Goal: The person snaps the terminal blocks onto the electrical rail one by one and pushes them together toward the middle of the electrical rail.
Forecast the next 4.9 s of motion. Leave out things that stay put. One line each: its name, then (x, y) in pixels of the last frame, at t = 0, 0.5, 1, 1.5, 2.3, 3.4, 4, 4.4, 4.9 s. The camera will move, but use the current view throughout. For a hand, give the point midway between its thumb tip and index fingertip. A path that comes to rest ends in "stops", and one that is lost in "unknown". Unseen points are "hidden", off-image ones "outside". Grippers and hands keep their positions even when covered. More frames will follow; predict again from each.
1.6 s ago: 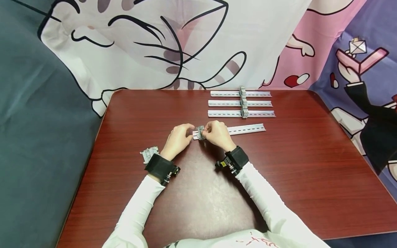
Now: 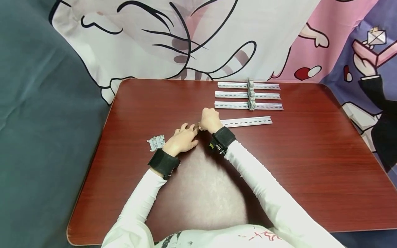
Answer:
gray terminal block: (160, 142) (161, 140) (161, 141) (165, 139) (180, 137) (211, 121) (212, 123) (210, 123) (209, 122)
left hand: (194, 134) (162, 137) (157, 143) (162, 141) (177, 139) (197, 129) (200, 134) stops
right hand: (197, 121) (197, 122) (198, 127) (198, 127) (206, 125) (210, 124) (211, 124) (208, 124) (207, 125)

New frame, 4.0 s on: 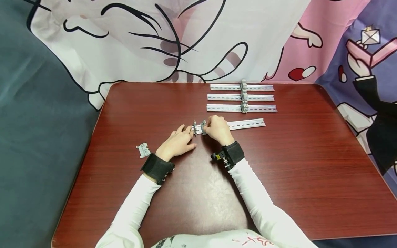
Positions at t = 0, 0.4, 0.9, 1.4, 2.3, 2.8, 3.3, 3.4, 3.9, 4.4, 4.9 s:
gray terminal block: (143, 149) (143, 149) (143, 149) (143, 149) (143, 149) (143, 149) (143, 149) (143, 149) (143, 149) (168, 141) (198, 130)
left hand: (191, 138) (191, 139) (190, 140) (190, 139) (190, 140) (184, 135) (140, 141) (136, 146) (138, 152) (163, 144) (194, 132)
right hand: (202, 128) (199, 128) (198, 129) (198, 129) (197, 129) (194, 139) (199, 136) (201, 134) (207, 131) (197, 136) (197, 133)

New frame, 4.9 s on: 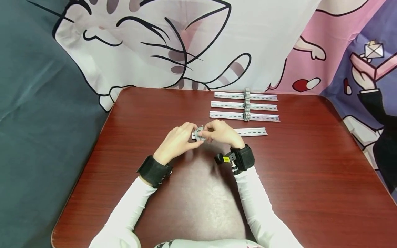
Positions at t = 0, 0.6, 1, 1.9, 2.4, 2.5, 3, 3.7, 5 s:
gray terminal block: (198, 134) (234, 128) (252, 130) (251, 130) stops
left hand: (194, 136) (187, 135) (187, 138) (189, 143) stops
right hand: (197, 137) (231, 130) (249, 130) (249, 129) (248, 129) (248, 129) (246, 129) (249, 127) (247, 130)

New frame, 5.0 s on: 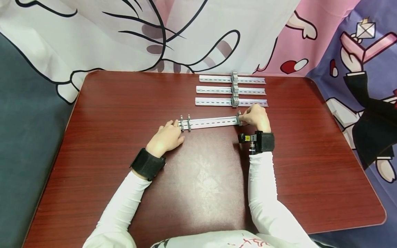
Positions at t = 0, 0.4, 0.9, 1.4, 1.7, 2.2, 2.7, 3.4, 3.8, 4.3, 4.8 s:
gray terminal block: (189, 123) (189, 123) (189, 123) (189, 123) (189, 123) (189, 123) (189, 123) (189, 123) (188, 121) (190, 121) (198, 120)
gray terminal block: (239, 118) (239, 118) (236, 119) (230, 119) stops
right hand: (236, 119) (236, 120) (234, 120) (227, 120) (227, 120) (226, 120) (244, 109) (195, 120) (187, 127) (186, 128) (195, 126)

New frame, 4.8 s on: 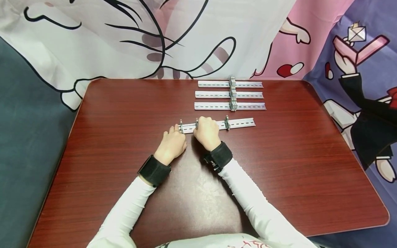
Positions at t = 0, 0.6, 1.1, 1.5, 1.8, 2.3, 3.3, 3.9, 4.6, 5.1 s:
gray terminal block: (181, 126) (181, 126) (181, 126) (181, 126) (181, 126) (181, 126) (181, 126) (180, 124) (183, 124) (190, 124)
gray terminal block: (197, 124) (207, 123) (215, 122) (219, 122) stops
right hand: (194, 129) (204, 126) (214, 125) (217, 125) (221, 121) (226, 123) (220, 121) (179, 129) (180, 131) (186, 130)

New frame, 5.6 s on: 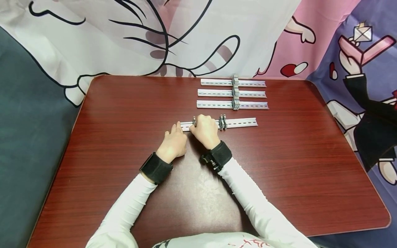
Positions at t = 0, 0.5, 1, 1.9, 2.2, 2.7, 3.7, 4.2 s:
gray terminal block: (194, 122) (196, 122) (198, 122) (201, 121) (202, 121) (204, 121) stops
right hand: (191, 128) (193, 128) (194, 127) (198, 127) (198, 126) (199, 126) stops

